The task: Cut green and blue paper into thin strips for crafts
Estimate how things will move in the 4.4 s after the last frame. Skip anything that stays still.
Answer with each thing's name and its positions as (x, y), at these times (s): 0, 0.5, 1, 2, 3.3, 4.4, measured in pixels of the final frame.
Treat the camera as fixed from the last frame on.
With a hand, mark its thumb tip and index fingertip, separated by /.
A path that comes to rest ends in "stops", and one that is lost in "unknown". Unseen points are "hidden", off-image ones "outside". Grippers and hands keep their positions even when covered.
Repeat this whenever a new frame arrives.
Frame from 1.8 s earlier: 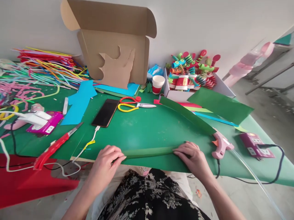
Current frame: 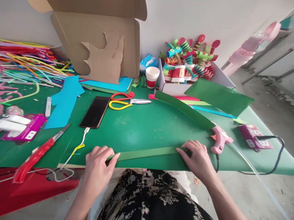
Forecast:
light green folded paper strip: (148, 153) (147, 153) (150, 154) (153, 154) (142, 155) (143, 153)
left hand: (119, 152)/(112, 162) (118, 152)/(113, 162) (118, 154)/(112, 161) (119, 154)/(113, 160) (109, 162)/(111, 162) (110, 154)/(106, 163)

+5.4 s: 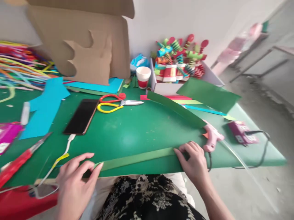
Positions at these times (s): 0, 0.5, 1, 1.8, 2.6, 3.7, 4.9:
light green folded paper strip: (140, 158) (145, 158) (145, 158) (145, 157) (146, 155) (139, 158) (138, 158)
right hand: (177, 147)/(181, 154) (179, 148)/(183, 156) (179, 148)/(182, 156) (179, 148)/(180, 146) (191, 156)/(184, 147) (141, 157)/(144, 159) (141, 153)/(144, 156)

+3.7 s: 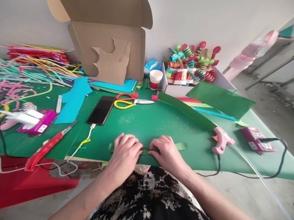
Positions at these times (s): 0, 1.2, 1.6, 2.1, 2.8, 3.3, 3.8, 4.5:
light green folded paper strip: (147, 150) (146, 150) (147, 150) (148, 153) (153, 153) (152, 154) (146, 152) (144, 150)
left hand: (140, 146)/(143, 149) (139, 146)/(137, 151) (139, 146)/(137, 152) (146, 166)/(153, 156) (153, 166)/(155, 158) (150, 165)/(157, 154) (126, 168)/(130, 154) (147, 167)/(143, 147)
right hand: (149, 150)/(152, 152) (149, 147)/(152, 150) (149, 147)/(152, 149) (149, 148)/(152, 149) (160, 166)/(155, 151) (161, 180)/(160, 147) (165, 174)/(166, 146) (140, 178)/(136, 149)

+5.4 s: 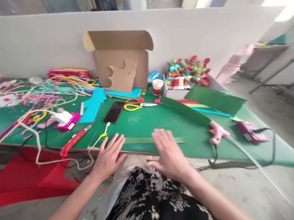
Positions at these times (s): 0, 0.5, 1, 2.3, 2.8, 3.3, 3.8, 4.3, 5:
light green folded paper strip: (149, 141) (149, 141) (149, 141) (170, 140) stops
red utility knife: (77, 137) (77, 137) (77, 137) (117, 147) (119, 148) (119, 148) (122, 149) stops
left hand: (124, 153)/(126, 138) (123, 154)/(126, 140) (127, 154)/(129, 139) (106, 155)/(117, 144) (108, 157)/(120, 146) (108, 156)/(120, 146) (112, 157)/(122, 148) (113, 155)/(125, 147) (113, 154)/(124, 146)
right hand: (146, 165)/(152, 134) (145, 163)/(148, 138) (170, 154)/(178, 132) (153, 133)/(154, 122) (148, 138)/(154, 122) (147, 139)/(154, 122) (148, 139)/(154, 122) (147, 141)/(140, 139) (149, 141)/(141, 140)

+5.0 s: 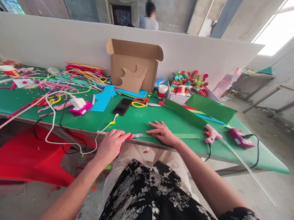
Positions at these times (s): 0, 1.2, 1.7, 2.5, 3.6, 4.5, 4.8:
light green folded paper strip: (171, 136) (171, 136) (171, 136) (171, 135) (171, 136) (155, 135) (155, 136)
red utility knife: (128, 136) (129, 137) (131, 137) (134, 137) (138, 138) (125, 135) (126, 136)
left hand: (121, 138)/(131, 134) (124, 139)/(132, 135) (125, 139)/(133, 135) (128, 139)/(137, 136) (132, 139)/(140, 136) (118, 137)/(129, 133) (119, 138)/(130, 134)
right hand: (152, 134)/(145, 132) (153, 134)/(144, 133) (155, 133)/(145, 133) (157, 133)/(145, 132) (159, 134)/(144, 133) (154, 129)/(145, 128) (153, 134)/(143, 132)

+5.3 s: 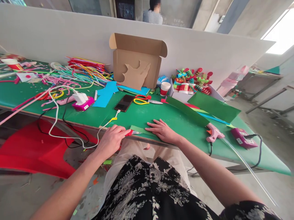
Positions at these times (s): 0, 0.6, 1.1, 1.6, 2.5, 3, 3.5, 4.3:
red utility knife: (128, 133) (131, 133) (133, 134) (137, 135) (140, 135) (141, 136) (141, 136) (146, 137)
left hand: (121, 134)/(131, 132) (124, 135)/(134, 132) (127, 135)/(137, 133) (130, 135)/(140, 133) (134, 136)/(142, 133) (136, 137)/(144, 134) (136, 137)/(144, 134) (141, 138)/(148, 136)
right hand: (154, 131)/(144, 129) (154, 131)/(145, 129) (154, 131)/(144, 129) (154, 131)/(144, 129) (166, 134)/(155, 132) stops

